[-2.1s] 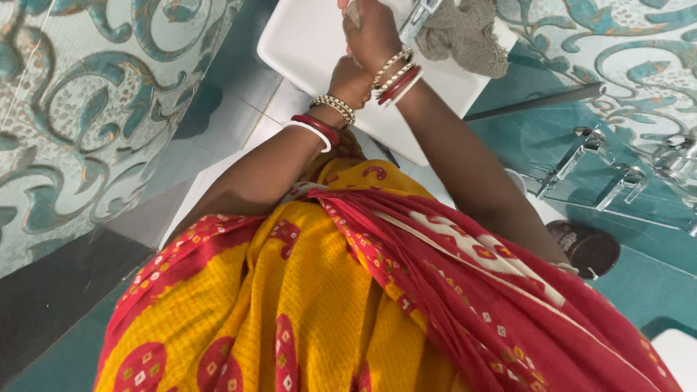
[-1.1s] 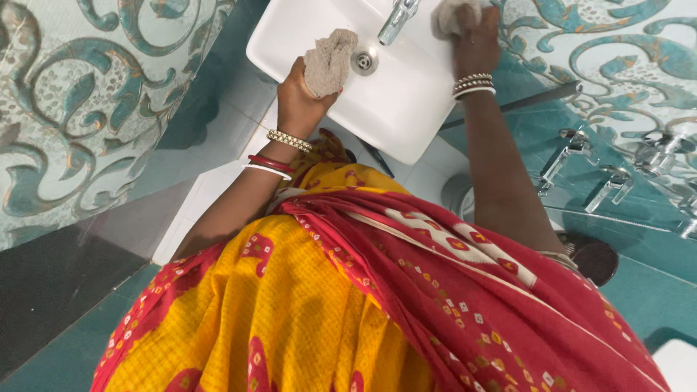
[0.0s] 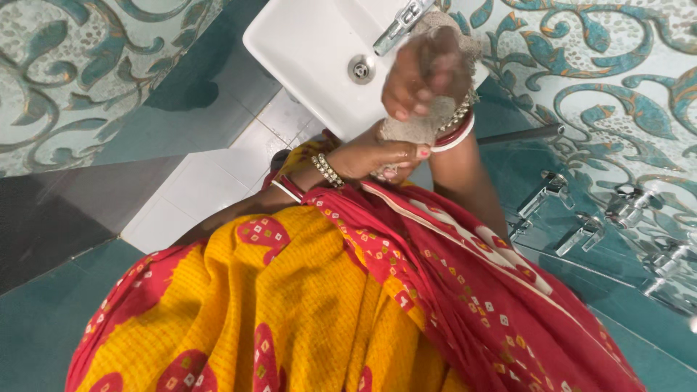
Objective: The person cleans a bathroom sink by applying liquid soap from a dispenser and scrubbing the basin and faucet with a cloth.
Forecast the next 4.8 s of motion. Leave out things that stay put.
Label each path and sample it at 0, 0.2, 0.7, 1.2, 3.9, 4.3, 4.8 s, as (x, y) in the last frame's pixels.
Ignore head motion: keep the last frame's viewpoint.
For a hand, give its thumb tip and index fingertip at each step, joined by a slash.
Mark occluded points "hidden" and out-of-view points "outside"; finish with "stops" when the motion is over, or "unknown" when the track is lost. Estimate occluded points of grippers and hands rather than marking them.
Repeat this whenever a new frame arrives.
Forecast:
beige cleaning cloth: (414, 128) (376, 75) (390, 40) (522, 66) (372, 33) (491, 54) (402, 53)
left hand: (416, 141)/(416, 146) (396, 101)/(386, 103) (409, 61)/(399, 52) (482, 111)/(494, 112) (401, 41)/(378, 8) (480, 49)/(524, 87) (429, 73)/(419, 81)
right hand: (451, 75)/(443, 53) (353, 33)/(344, 27) (415, 24)/(409, 25) (462, 35)/(431, 30) outside outside outside/(366, 10)

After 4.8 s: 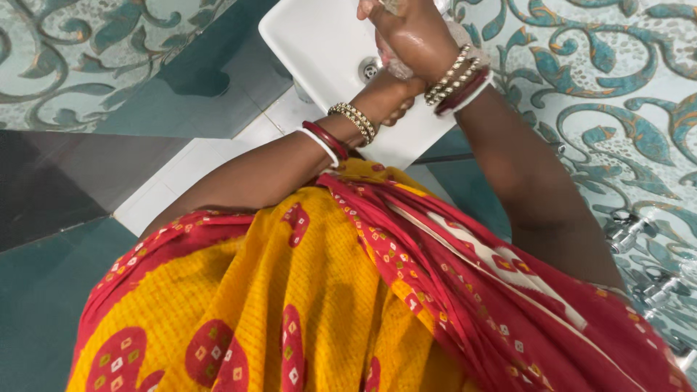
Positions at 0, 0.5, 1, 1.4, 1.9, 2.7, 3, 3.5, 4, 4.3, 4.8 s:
beige cleaning cloth: (399, 63) (374, 62) (382, 74) (381, 76) (344, 67) (336, 69) (309, 81) (340, 103) (316, 132) (366, 92) (355, 84)
left hand: (425, 85)/(414, 92) (386, 80)/(371, 67) (362, 68)/(360, 53) (347, 67)/(345, 44) (241, 6)/(247, 1) (256, 32)/(270, 25) (229, 56)/(243, 68) (308, 92)/(302, 99) (281, 107)/(272, 69) (314, 78)/(310, 65) (282, 114)/(292, 97)
right hand: (368, 6)/(366, 17) (361, 19)/(363, 9) (410, 73)/(408, 48) (421, 77)/(421, 43) (440, 103)/(451, 89) (423, 105)/(394, 85) (371, 71)/(353, 59) (358, 103)/(356, 75) (347, 164)/(355, 123) (402, 121)/(410, 103) (378, 120)/(383, 104)

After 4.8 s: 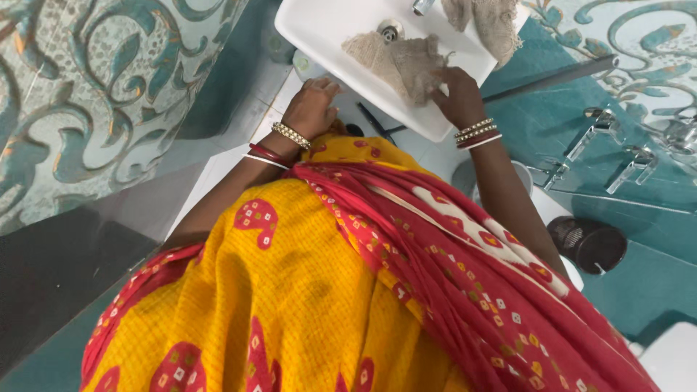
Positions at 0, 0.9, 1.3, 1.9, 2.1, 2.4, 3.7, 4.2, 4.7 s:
beige cleaning cloth: (397, 63) outside outside (398, 17) (416, 36) outside outside (378, 23) (342, 30)
left hand: (335, 114)/(341, 94) (313, 41)/outside (306, 31)/outside (300, 9)/outside (300, 7)/outside (311, 7)/outside (314, 4)/outside (295, 16)/(281, 4) unknown
right hand: (429, 95)/(431, 76) (329, 34)/outside (350, 35)/outside (373, 58)/(387, 17) (385, 69)/(401, 29) (319, 21)/outside (327, 25)/outside (358, 63)/(357, 27) (317, 36)/(321, 16)

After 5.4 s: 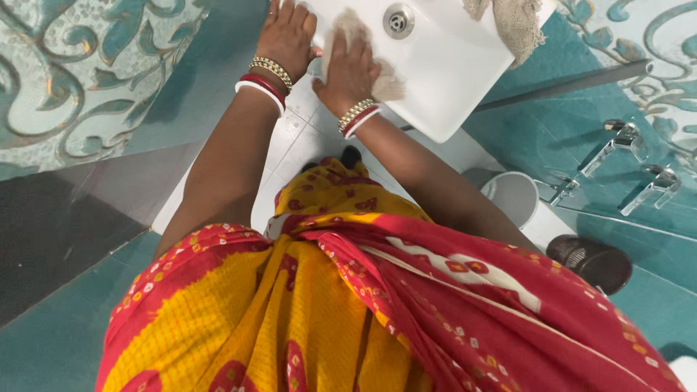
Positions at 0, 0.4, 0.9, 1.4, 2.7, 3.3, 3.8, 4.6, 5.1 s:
beige cleaning cloth: (356, 52) (352, 65) (344, 59) (400, 88) (307, 25) (421, 88) (403, 78) (379, 46) outside
left hand: (319, 52)/(308, 20) (297, 55)/(317, 8) (290, 24)/(299, 15) (279, 14)/(294, 3) (286, 16)/(295, 12) (285, 15)/(294, 13) (278, 23)/(292, 22) (272, 13)/(291, 8) (261, 13)/outside
right hand: (321, 86)/(347, 34) (349, 87)/(369, 55) (334, 75)/(349, 52) (390, 107)/(402, 87) (299, 62)/(315, 23) (428, 114)/(428, 86) (384, 90)/(411, 52) (368, 63)/(392, 29) (304, 4)/outside

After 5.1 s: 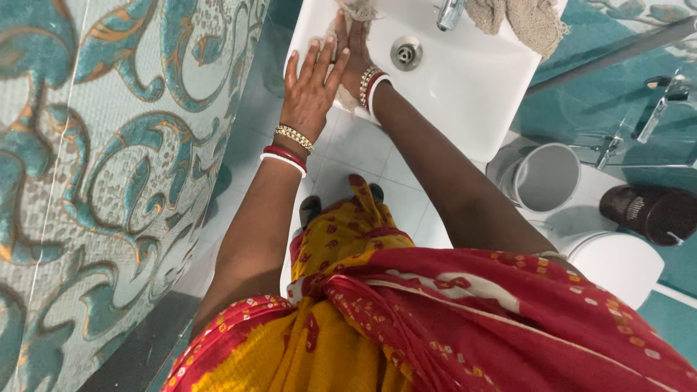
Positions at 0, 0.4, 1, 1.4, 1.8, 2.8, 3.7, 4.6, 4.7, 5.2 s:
beige cleaning cloth: (353, 38) (380, 58) (366, 41) (354, 30) (451, 65) (341, 28) (383, 51) (337, 39) (346, 36) (385, 46)
left hand: (310, 90)/(345, 50) (313, 99)/(345, 55) (310, 96)/(331, 43) (314, 99)/(334, 47) (312, 99)/(330, 44) (309, 95)/(330, 49) (309, 98)/(335, 51) (303, 103)/(336, 51) (303, 103)/(336, 50) (308, 100)/(336, 50)
right hand: (335, 61)/(349, 18) (377, 73)/(388, 35) (380, 71)/(378, 40) (337, 67)/(350, 23) (427, 85)/(442, 50) (329, 51)/(346, 5) (373, 78)/(385, 31) (335, 73)/(334, 32) (331, 63)/(336, 17) (376, 65)/(380, 26)

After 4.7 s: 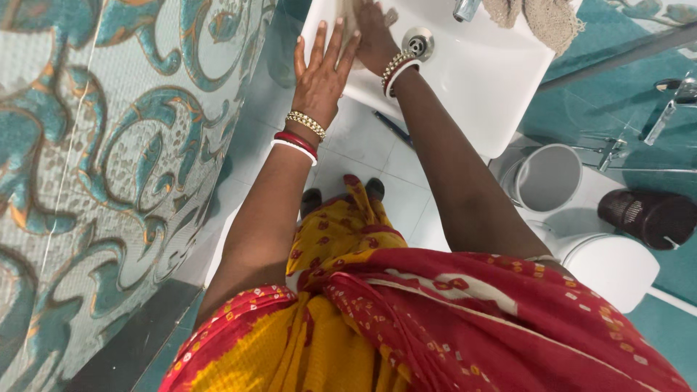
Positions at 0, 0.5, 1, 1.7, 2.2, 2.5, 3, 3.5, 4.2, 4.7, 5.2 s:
beige cleaning cloth: (363, 20) (403, 33) (431, 40) (452, 62) (403, 86) (423, 81) (464, 106) (397, 33) (469, 64) (400, 37) (381, 30)
left hand: (316, 85)/(356, 32) (322, 83)/(356, 32) (323, 81)/(356, 31) (331, 84)/(360, 33) (324, 84)/(362, 36) (323, 85)/(360, 36) (326, 85)/(362, 36) (324, 88)/(361, 39) (323, 84)/(356, 36) stops
right hand: (346, 47)/outside (392, 52)/(399, 12) (407, 56)/(424, 27) (427, 77)/(445, 44) (407, 108)/(404, 98) (405, 98)/(408, 79) (457, 113)/(459, 88) (382, 55)/(399, 19) (447, 79)/(464, 50) (389, 68)/(394, 22) (362, 56)/(376, 13)

